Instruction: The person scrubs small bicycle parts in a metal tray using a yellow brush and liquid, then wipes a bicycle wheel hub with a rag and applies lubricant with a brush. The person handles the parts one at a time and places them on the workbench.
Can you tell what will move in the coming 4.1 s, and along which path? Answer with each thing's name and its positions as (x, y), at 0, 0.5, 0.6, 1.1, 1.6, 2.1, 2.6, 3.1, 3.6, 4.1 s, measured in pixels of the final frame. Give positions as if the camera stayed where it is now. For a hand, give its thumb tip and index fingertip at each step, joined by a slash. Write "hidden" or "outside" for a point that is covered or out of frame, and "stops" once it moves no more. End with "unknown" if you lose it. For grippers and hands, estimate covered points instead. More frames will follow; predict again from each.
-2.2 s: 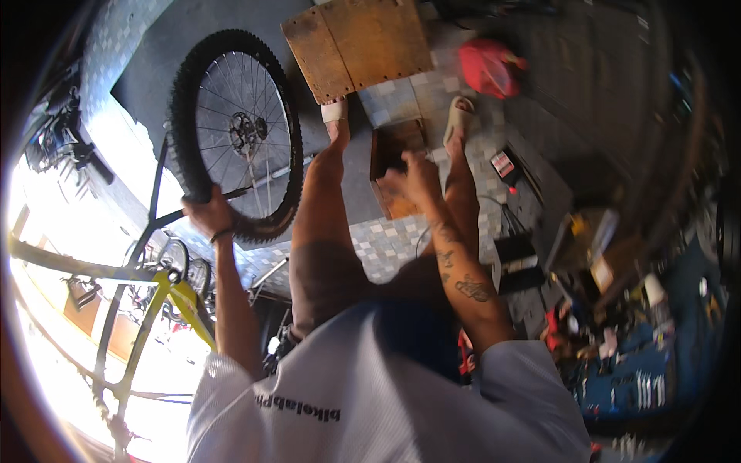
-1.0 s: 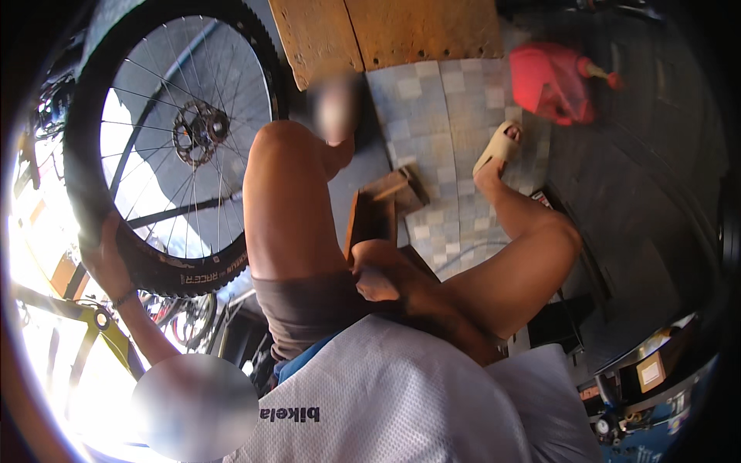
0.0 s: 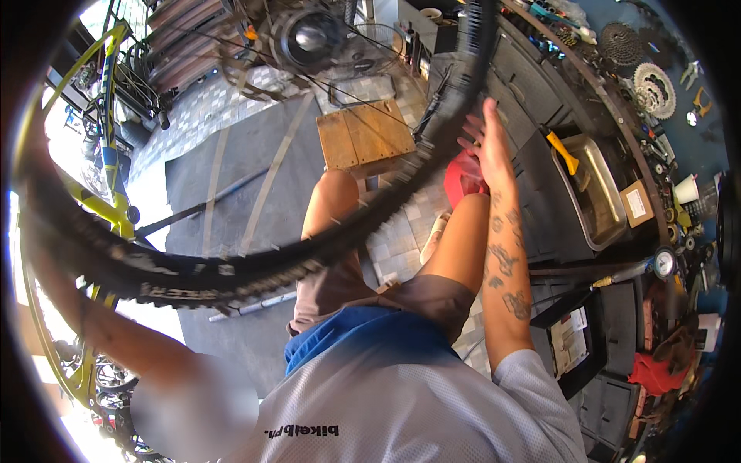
bicycle wheel with black knobby tire: (278, 81) (371, 183) (378, 188) (383, 205) stops
dark brown rag: (674, 345) (674, 345) (674, 345) (674, 345) (674, 345) (674, 345) (684, 340) hidden (438, 244) (500, 298)
left hand: (67, 191)/(65, 185) (224, 187)/(230, 194) (234, 186)/(239, 196) (251, 192)/(253, 203) (241, 154)/(236, 147) (322, 167)/(324, 161) (327, 164)/(325, 157) (327, 143)/(326, 139) (391, 218)/(391, 217) (448, 235)/(456, 232)
right hand: (489, 102)/(477, 104) (524, 184)/(538, 185) (517, 195)/(531, 194) (517, 220)/(529, 226) (562, 235)/(569, 227) (567, 211)/(569, 211) (685, 335)/(697, 349) unknown

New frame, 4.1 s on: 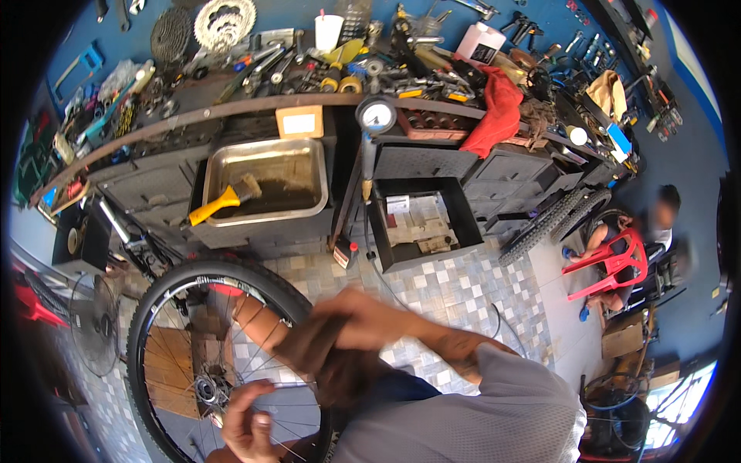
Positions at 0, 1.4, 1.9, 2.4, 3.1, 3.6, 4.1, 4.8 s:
dark brown rag: (330, 359) (272, 415) (285, 424) (228, 424) (237, 416) (227, 423) (221, 411) (223, 413)
screwdriver with yellow and black handle: hidden hidden hidden hidden (230, 457) (231, 459) (217, 432) (225, 435)
left hand: (259, 411)/(258, 394) (271, 430)/(267, 420) (271, 432)/(263, 421) (190, 418)/(181, 411) outside/(225, 460) outside/(222, 460) (232, 462)/(214, 439) outside/(224, 450)
right hand: (326, 341)/(307, 326) (271, 227)/(291, 207) (370, 31)/(385, 29) unknown

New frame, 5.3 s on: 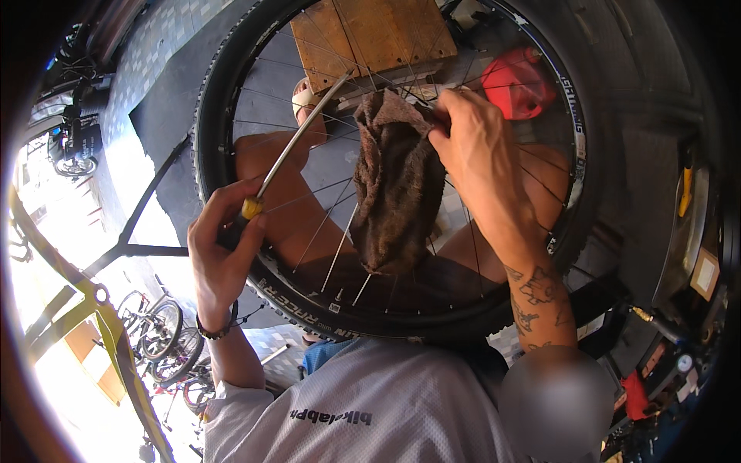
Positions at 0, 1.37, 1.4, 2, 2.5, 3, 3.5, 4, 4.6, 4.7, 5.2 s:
dark brown rag: (396, 185) (345, 200) (345, 201) (382, 230) (464, 189) (455, 189) (456, 197) (450, 197) (457, 195) (459, 198) (454, 194)
screwdriver with yellow and black handle: (276, 171) (276, 187) (279, 190) (295, 152) (290, 87) (302, 91) (295, 90) (278, 91) (275, 95) stops
left hand: (256, 222)/(251, 188) (301, 254)/(285, 207) (312, 268)/(290, 207) (313, 192)/(295, 166) (308, 111)/(294, 99) (320, 114)/(299, 99) (310, 107)/(295, 94) (303, 103)/(286, 90) (297, 106)/(283, 94) (296, 106)/(283, 93) (289, 103)/(277, 88)
right hand: (430, 125)/(440, 109) (339, 265)/(347, 227) (339, 267)/(346, 228) (431, 261)/(435, 238) (471, 127)/(474, 104) (454, 130)/(444, 118) (441, 135)/(437, 131) (427, 142)/(414, 120) (440, 131)/(411, 110) (434, 128)/(408, 108) (430, 122)/(409, 99)

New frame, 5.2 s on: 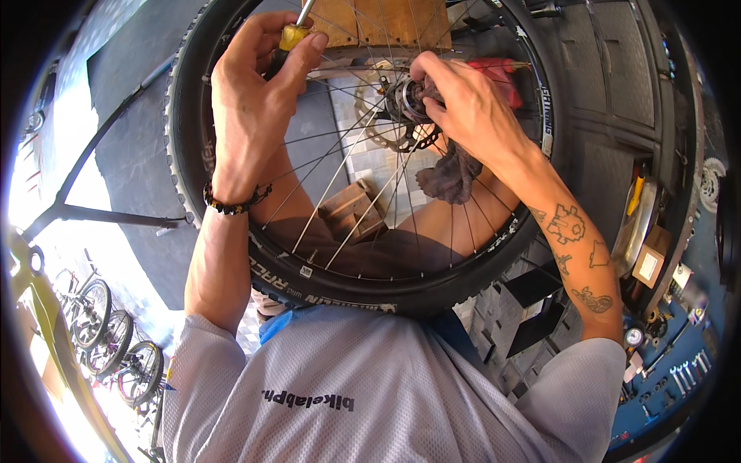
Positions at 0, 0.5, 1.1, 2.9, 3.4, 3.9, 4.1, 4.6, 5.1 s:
dark brown rag: (449, 162) (446, 157) (446, 164) hidden hidden hidden (565, 316) (432, 236) (425, 109)
screwdriver with yellow and black handle: (299, 25) (296, 25) (293, 24) (261, 38) (262, 38) (274, 41) (441, 139) (294, 138) (264, 25)
left hand: (319, 37)/(304, 23) (312, 37)/(301, 25) (317, 36)/(299, 24) (286, 58)/(285, 50) (288, 56)/(287, 48) (315, 64)/(305, 61) (464, 230)/(441, 171) (381, 238)/(347, 193) (304, 42)/(297, 45)

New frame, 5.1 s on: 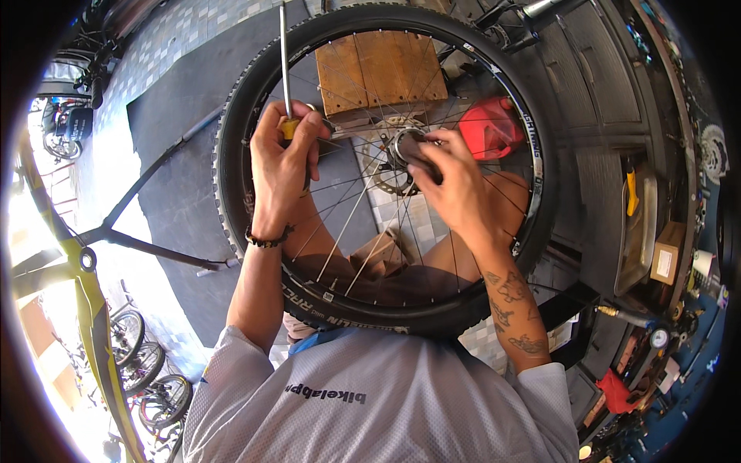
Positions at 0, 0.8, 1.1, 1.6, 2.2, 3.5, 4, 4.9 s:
dark brown rag: (419, 156) (437, 161) (439, 164) (470, 160) (644, 316) (649, 378) (656, 363) (656, 363)
screwdriver with yellow and black handle: (287, 102) (293, 114) (285, 110) (281, 109) (281, 109) (301, 102) (653, 303) hidden
left hand: (317, 114)/(313, 116) (320, 121)/(316, 123) (311, 116)/(308, 119) (307, 116)/(304, 117) (308, 114)/(305, 117) (313, 112)/(320, 97) (551, 258)/(562, 216) (510, 170)/(523, 132)
right hand: (420, 164)/(427, 142) (429, 156)/(418, 143) (431, 137)/(423, 125) (474, 125)/(466, 109) (697, 323)/(701, 304) (659, 394)/(663, 404) (619, 342)/(645, 328) (630, 288)/(636, 291)

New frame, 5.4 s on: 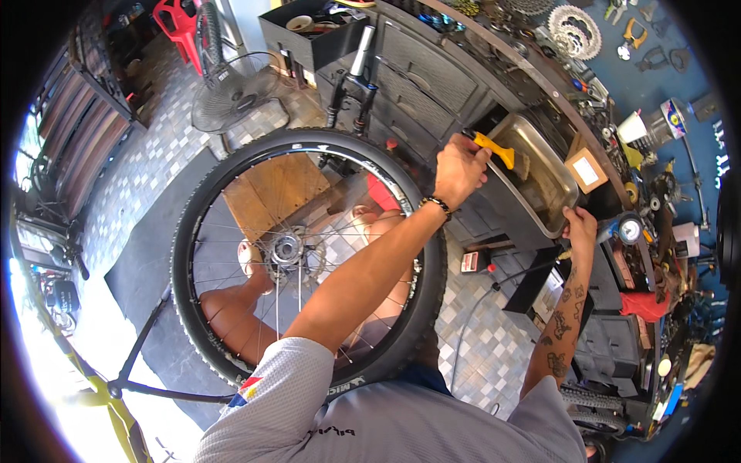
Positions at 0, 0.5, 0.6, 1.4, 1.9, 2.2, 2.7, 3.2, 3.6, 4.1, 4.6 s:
bicycle wheel with black knobby tire: (299, 255) (299, 255) (299, 255) (299, 255) (291, 272) (238, 278) (201, 289) (220, 254) (241, 229) (263, 205) (252, 190)
rectangular metal tray: (533, 174) (535, 173) (535, 174) (490, 170) (449, 128) (413, 97) (331, 136) (284, 188) stops
yellow-handled brush: (498, 152) (501, 144) (501, 143) (438, 150) (393, 118) (353, 90) (282, 144) (247, 198) (235, 203) (235, 203) hidden
left hand: (486, 152)/(475, 151) (489, 148)/(482, 142) (489, 146)/(482, 140) (321, 232)/(297, 198) (283, 285)/(245, 240) (224, 299)/(176, 266) (175, 323)/(127, 307) (200, 283)/(145, 256) (242, 243)/(187, 203) (279, 218)/(242, 164) (255, 195)/(223, 156)
right hand: (564, 206)/(568, 208) (569, 206)/(568, 213) (569, 207)/(567, 214) (549, 196)/(544, 207) (512, 142)/(512, 157) (479, 104)/(480, 119) (374, 130)/(383, 132) (315, 181)/(327, 183) (397, 110)/(393, 108) (297, 202)/(283, 171) (273, 176)/(273, 157)

